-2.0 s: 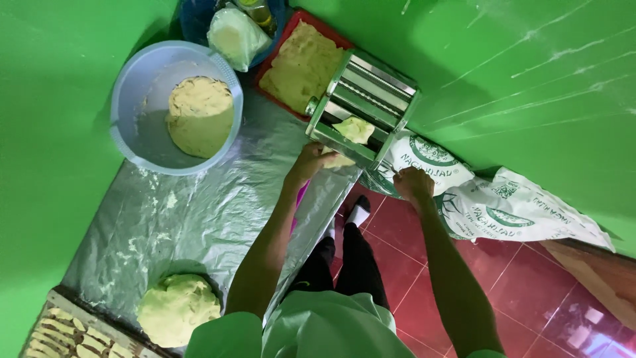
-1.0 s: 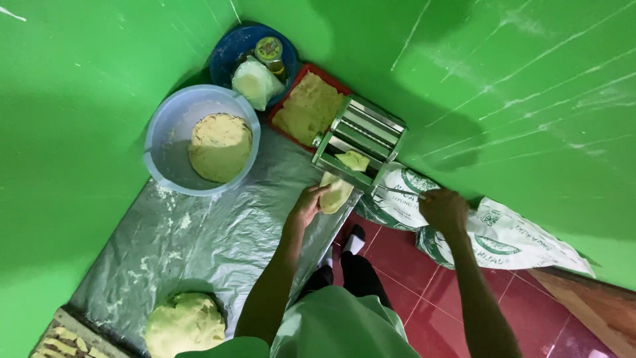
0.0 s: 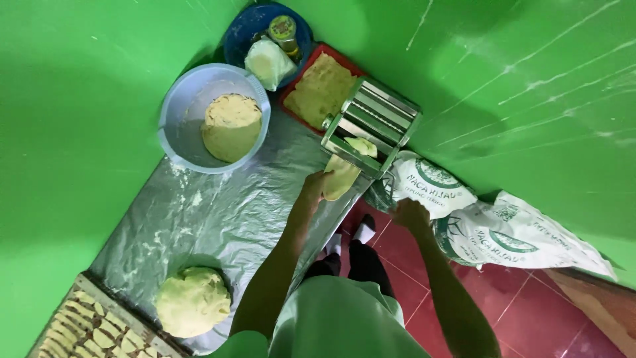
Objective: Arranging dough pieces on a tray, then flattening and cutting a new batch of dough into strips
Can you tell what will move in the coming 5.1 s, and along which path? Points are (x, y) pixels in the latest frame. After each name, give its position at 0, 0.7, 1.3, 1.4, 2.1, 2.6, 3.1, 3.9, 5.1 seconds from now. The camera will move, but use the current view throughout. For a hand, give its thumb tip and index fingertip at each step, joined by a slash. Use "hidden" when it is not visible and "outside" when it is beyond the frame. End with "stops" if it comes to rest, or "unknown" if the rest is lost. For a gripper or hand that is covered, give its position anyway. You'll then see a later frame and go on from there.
flat dough sheet: (344, 173) (346, 173) (351, 168) (350, 170) (343, 178) (350, 176) (356, 177) (352, 178) (358, 182)
pasta machine crank with orange grip: (393, 197) (418, 182) (410, 166) (407, 170) (398, 198) (426, 175) (424, 160) (404, 192) (421, 175)
left hand: (335, 171)/(332, 173) (336, 173)/(336, 174) (340, 170)/(342, 173) (340, 171)/(342, 173) (331, 181)/(334, 185) (339, 177)/(341, 180) (343, 180)/(345, 180) (339, 182)/(341, 184) (340, 193)/(339, 190)
right hand: (389, 210)/(397, 213) (428, 194)/(430, 195) (419, 162)/(427, 170) (414, 169)/(422, 178) (399, 214)/(406, 212) (436, 183)/(438, 186) (438, 156)/(447, 161) (400, 211)/(412, 216) (426, 173)/(431, 179)

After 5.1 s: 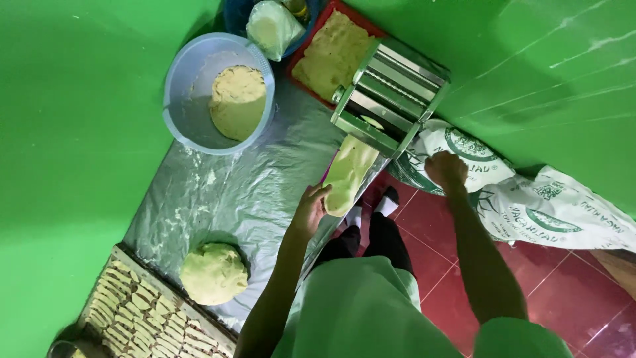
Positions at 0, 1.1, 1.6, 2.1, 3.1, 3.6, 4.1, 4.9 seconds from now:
flat dough sheet: (350, 173) (346, 171) (320, 181) (316, 184) (308, 189) (299, 197) (291, 203) (233, 237)
pasta machine crank with orange grip: (421, 162) (438, 134) (396, 167) (421, 151) (416, 117) stops
left hand: (330, 185)/(330, 180) (328, 208)/(331, 193) (307, 193)/(315, 183) (300, 199)/(308, 187) (277, 219)/(287, 221) (263, 229)/(282, 223) (275, 234)/(277, 231) (249, 283)/(255, 280)
right hand: (426, 161)/(432, 167) (458, 134)/(467, 138) (389, 185)/(400, 174) (425, 163)/(448, 167) (336, 172)/(335, 186) (332, 153)/(315, 158) (319, 159)/(297, 159) (216, 191)/(213, 194)

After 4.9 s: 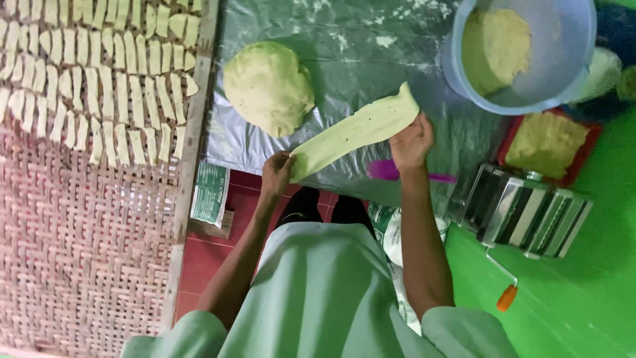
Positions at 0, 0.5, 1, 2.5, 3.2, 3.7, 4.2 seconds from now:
flat dough sheet: (356, 132) (355, 132) (357, 128) (367, 109) (362, 91) (360, 89) (356, 84)
left hand: (295, 157)/(295, 158) (303, 160)/(302, 163) (308, 159)/(303, 160) (309, 155)/(305, 154) (317, 151)/(317, 152) (324, 145)/(321, 141) (352, 84)/(345, 84)
right hand: (425, 113)/(414, 102) (407, 92)/(411, 93) (417, 76)/(416, 83) (421, 38)/(423, 37) (406, 11)/(405, 7) (391, 23)/outside (385, 65)/(393, 54)

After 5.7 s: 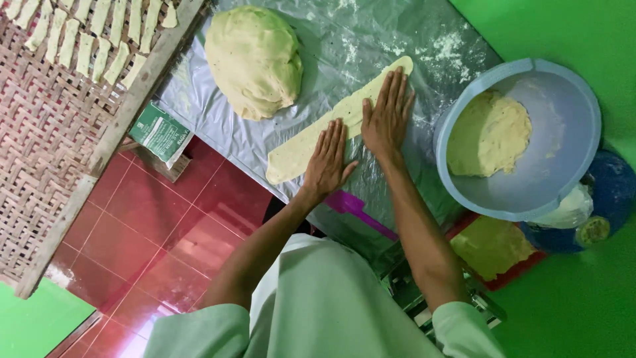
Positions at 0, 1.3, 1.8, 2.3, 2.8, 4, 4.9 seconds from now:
purple plastic spatula: (356, 210) (356, 210) (356, 210) (348, 215) (335, 210) (282, 187) (287, 181)
left hand: (361, 161)/(346, 126) (316, 170)/(308, 143) (278, 171)/(273, 160) (267, 183)/(257, 176) (265, 187)/(255, 184) (266, 191)/(258, 188) (269, 188)/(263, 186)
right hand: (366, 96)/(390, 72) (343, 124)/(349, 101) (364, 151)/(366, 151) (351, 235)/(359, 213) (333, 232)/(339, 216) (282, 209)/(286, 206) (288, 203)/(297, 195)

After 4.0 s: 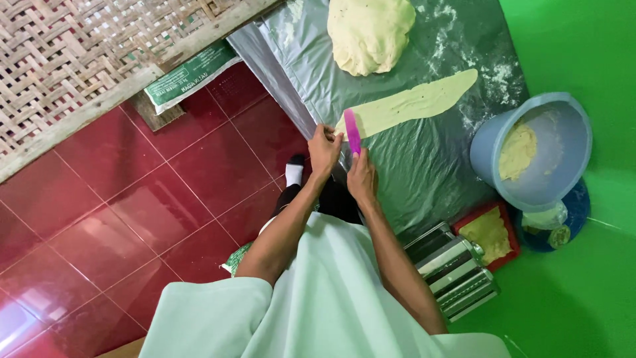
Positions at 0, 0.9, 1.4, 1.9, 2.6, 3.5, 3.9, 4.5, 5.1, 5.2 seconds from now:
purple plastic spatula: (354, 136) (351, 134) (356, 146) (351, 132) (368, 157) (366, 134) (352, 110) (350, 110) (356, 119) (355, 113)
small dough end piece: hidden hidden hidden hidden (344, 131) (330, 79) stops
left hand: (343, 135)/(333, 132) (342, 134)/(335, 132) (341, 134)/(334, 131) (341, 132)/(335, 128) (347, 135)/(342, 131) (322, 89)/(321, 80) (351, 111)/(348, 97) (347, 112)/(344, 98) (336, 107)/(336, 94) (340, 112)/(338, 99)
right hand: (356, 154)/(355, 154) (355, 153)/(359, 149) (360, 164)/(364, 160) (357, 151)/(360, 147) (372, 175)/(374, 182) (371, 152)/(373, 153) (361, 129)/(363, 126) (360, 129)/(361, 126) (364, 139)/(365, 139) (363, 133)/(364, 133)

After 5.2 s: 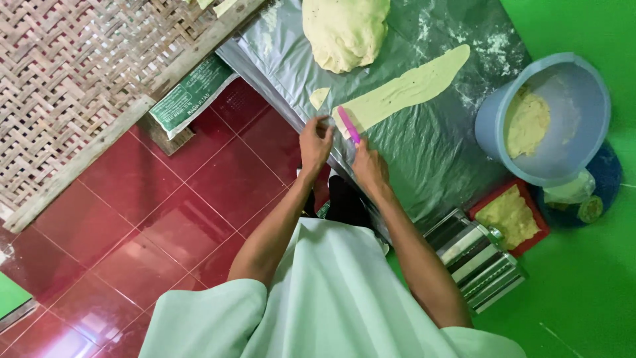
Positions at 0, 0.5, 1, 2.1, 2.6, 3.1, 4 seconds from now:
purple plastic spatula: (350, 127) (355, 139) (363, 156) (346, 127) (346, 123) (350, 133) (360, 145)
right hand: (357, 148)/(359, 147) (361, 158)/(367, 154) (371, 174)/(375, 175) (355, 146)/(357, 149) (353, 141)/(356, 145) (358, 153)/(361, 155) (369, 164)/(372, 167)

